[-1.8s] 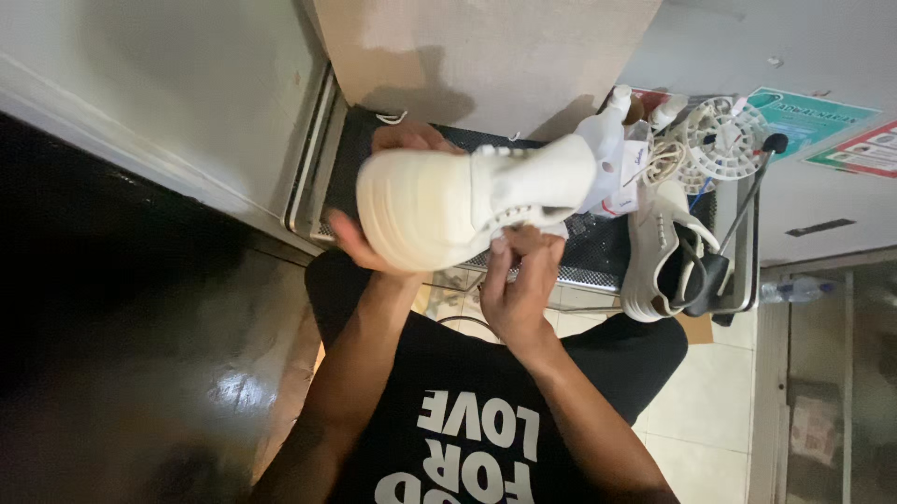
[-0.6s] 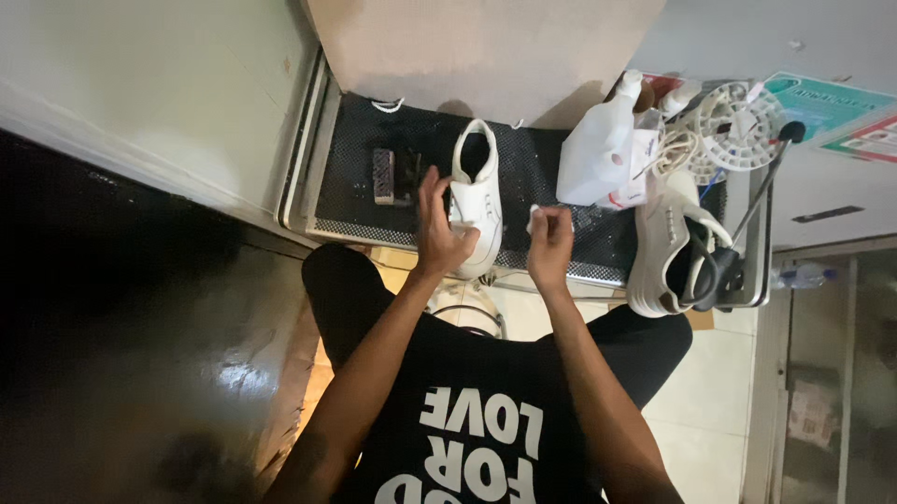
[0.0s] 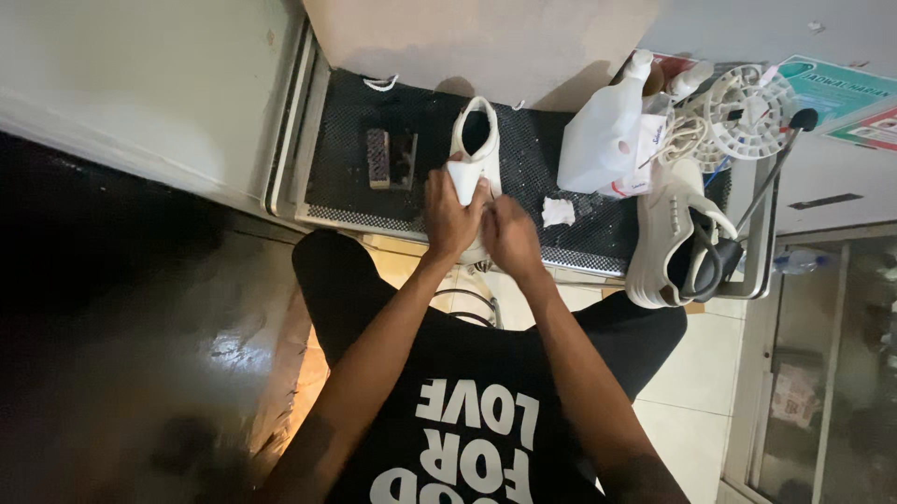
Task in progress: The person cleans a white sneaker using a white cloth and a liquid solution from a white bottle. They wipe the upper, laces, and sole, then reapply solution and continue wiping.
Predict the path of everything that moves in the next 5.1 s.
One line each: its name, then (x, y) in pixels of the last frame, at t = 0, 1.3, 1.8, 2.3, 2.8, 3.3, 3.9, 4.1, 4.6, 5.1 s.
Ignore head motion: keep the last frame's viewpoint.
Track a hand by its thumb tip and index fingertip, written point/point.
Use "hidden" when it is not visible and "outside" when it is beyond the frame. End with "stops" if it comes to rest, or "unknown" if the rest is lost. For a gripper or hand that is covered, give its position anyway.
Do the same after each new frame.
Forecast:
left hand: (488, 186)/(460, 158) (471, 183)/(457, 179) (470, 186)/(459, 181) (471, 186)/(457, 182) (470, 186)/(457, 183) (469, 185)/(458, 186) (467, 182)/(457, 183) (465, 182)/(455, 185) (466, 182)/(454, 180) (473, 182)/(460, 180)
right hand: (489, 217)/(490, 216) (490, 226)/(492, 230) (485, 243)/(486, 247) (495, 222)/(497, 227) (494, 223)/(494, 225) (490, 243)/(490, 246) (513, 207)/(510, 211) (494, 236)/(496, 241) (504, 204)/(502, 203) (495, 185)/(495, 182)

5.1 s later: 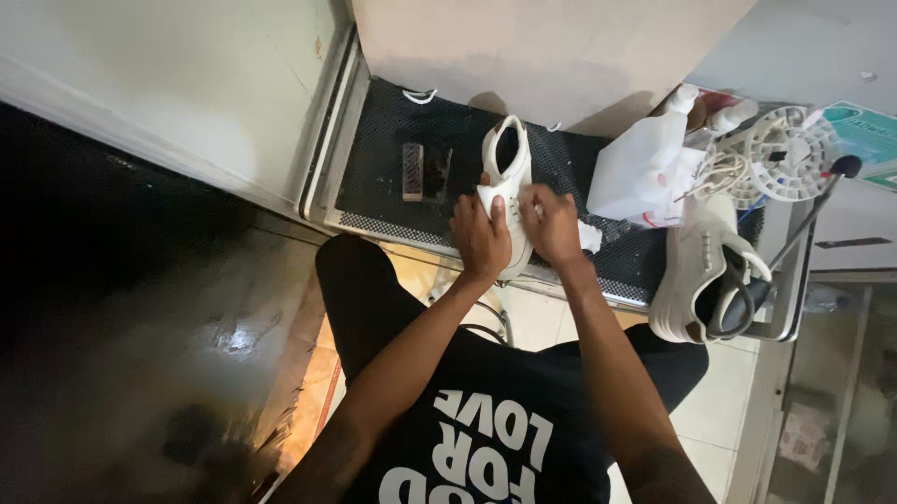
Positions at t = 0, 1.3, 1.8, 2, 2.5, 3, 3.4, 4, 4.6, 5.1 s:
white sneaker: (506, 193) (511, 214) (510, 218) stops
small white cloth piece: (534, 209) (542, 209) (529, 231) (523, 239) (527, 242) (528, 238) (526, 226) hidden hidden hidden
left hand: (503, 201)/(489, 197) (534, 221)/(539, 199) (522, 227)/(537, 208) (528, 225)/(539, 204) (541, 223)/(538, 213) (537, 215)/(531, 208) (539, 216)/(532, 208) (538, 209)/(534, 196) (539, 212)/(535, 193) (542, 211)/(533, 210)
right hand: (523, 205)/(524, 202) (543, 226)/(547, 201) (528, 249)/(529, 240) (527, 261)/(526, 246) (528, 256)/(531, 248) (529, 250)/(527, 242) (522, 238)/(528, 235) (522, 244)/(528, 243) (526, 224)/(532, 224) (528, 232)/(533, 238)

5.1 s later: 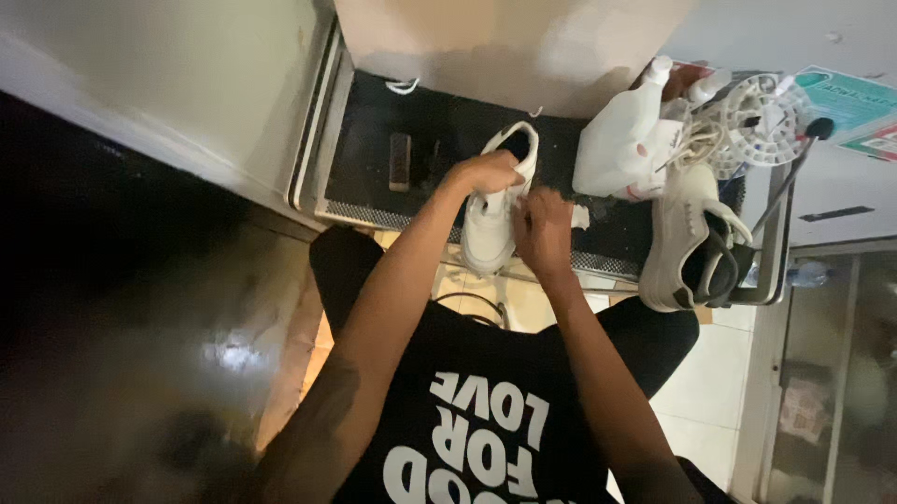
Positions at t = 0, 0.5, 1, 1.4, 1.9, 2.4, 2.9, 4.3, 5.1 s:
small white cloth piece: hidden (520, 219) (521, 192) hidden hidden hidden hidden hidden hidden
left hand: (531, 189)/(522, 191) (536, 182)/(523, 175) (534, 186)/(522, 179) (537, 179)/(520, 191) (541, 176)/(529, 176) (537, 179)/(521, 196) (538, 171)/(530, 190) stops
right hand: (518, 211)/(523, 216) (520, 226)/(521, 221) (522, 203)/(524, 199) (509, 211)/(513, 212) (527, 197)/(534, 196) (516, 220)/(524, 222) (513, 230)/(517, 233) (514, 239)/(519, 245) (519, 206)/(521, 213)

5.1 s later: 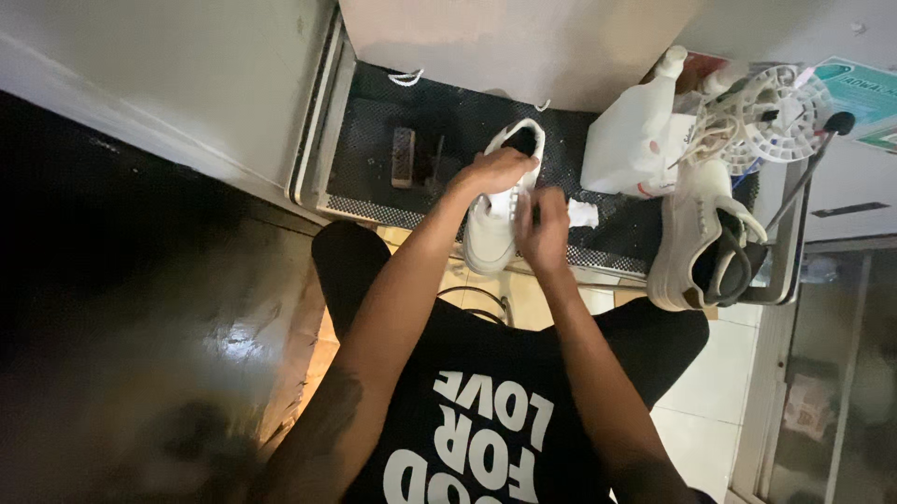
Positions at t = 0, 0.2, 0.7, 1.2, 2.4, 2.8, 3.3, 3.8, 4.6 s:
small white cloth piece: hidden hidden hidden hidden hidden (527, 227) (517, 223) (511, 220) (500, 215)
left hand: (545, 166)/(537, 183) (544, 165)/(538, 183) (543, 166)/(539, 181) (548, 158)/(539, 181) (543, 166)/(536, 181) (547, 161)/(539, 181) (546, 161)/(535, 182) (550, 155)/(536, 179) (538, 184)/(532, 186)
right hand: (526, 203)/(529, 209) (521, 218)/(524, 226) (526, 208)/(528, 214) (524, 207)/(525, 214) (526, 219)/(527, 227) (529, 235)/(529, 238) (519, 232)/(522, 236) (519, 230)/(523, 242) (502, 226)/(507, 230)

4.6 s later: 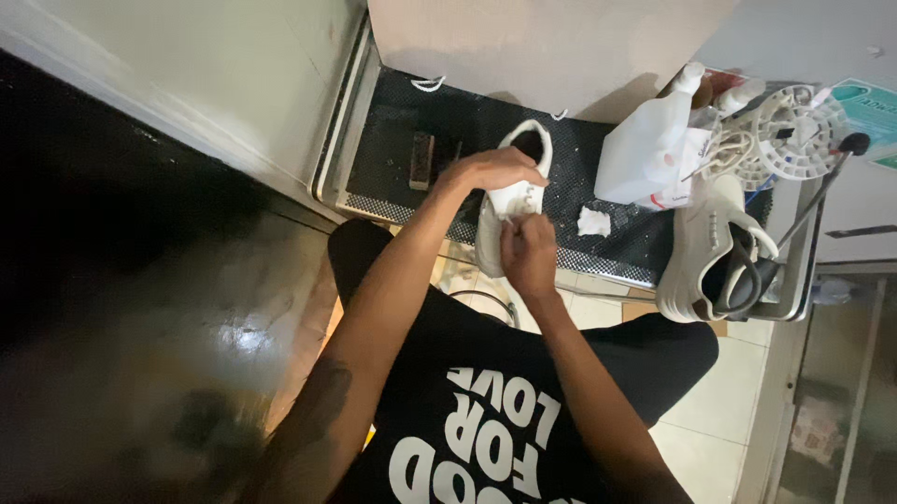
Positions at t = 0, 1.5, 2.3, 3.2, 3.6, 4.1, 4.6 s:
small white cloth piece: (509, 221) hidden hidden (524, 183) (527, 185) hidden hidden
left hand: (546, 191)/(540, 194) (544, 174)/(535, 185) (540, 179)/(529, 182) (541, 174)/(532, 186) (543, 174)/(531, 186) (538, 176)/(529, 184) (542, 171)/(528, 179)
right hand: (510, 231)/(515, 235) (538, 213)/(539, 217) (529, 221)/(531, 221) (530, 192)/(530, 194) (524, 201)/(532, 195) (526, 201)/(530, 205) (527, 185)/(536, 183)

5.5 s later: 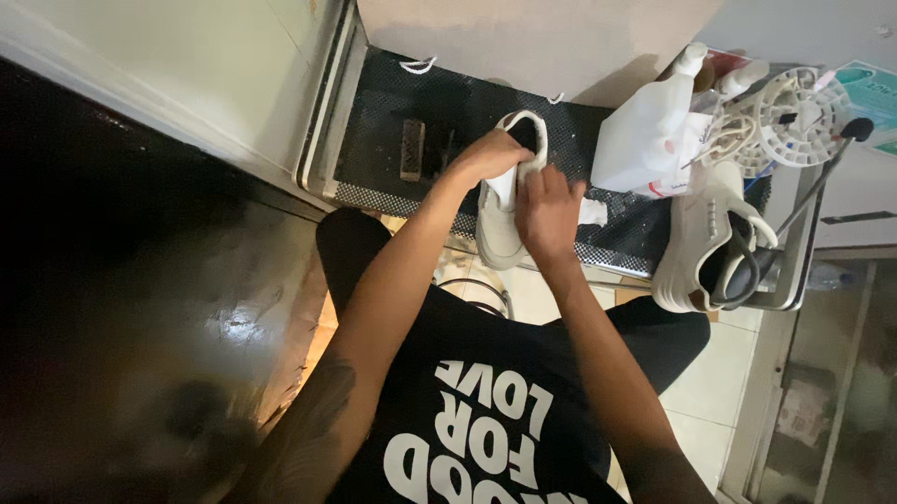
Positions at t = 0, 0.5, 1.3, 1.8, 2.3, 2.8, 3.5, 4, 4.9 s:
right hand: (525, 190)/(528, 193) (525, 169)/(531, 171) (522, 218)/(523, 219) (531, 189)/(532, 192) (524, 180)/(532, 180) (536, 173)/(539, 177) (493, 258)/(506, 255) (494, 243)/(493, 240) (494, 233)/(498, 236)

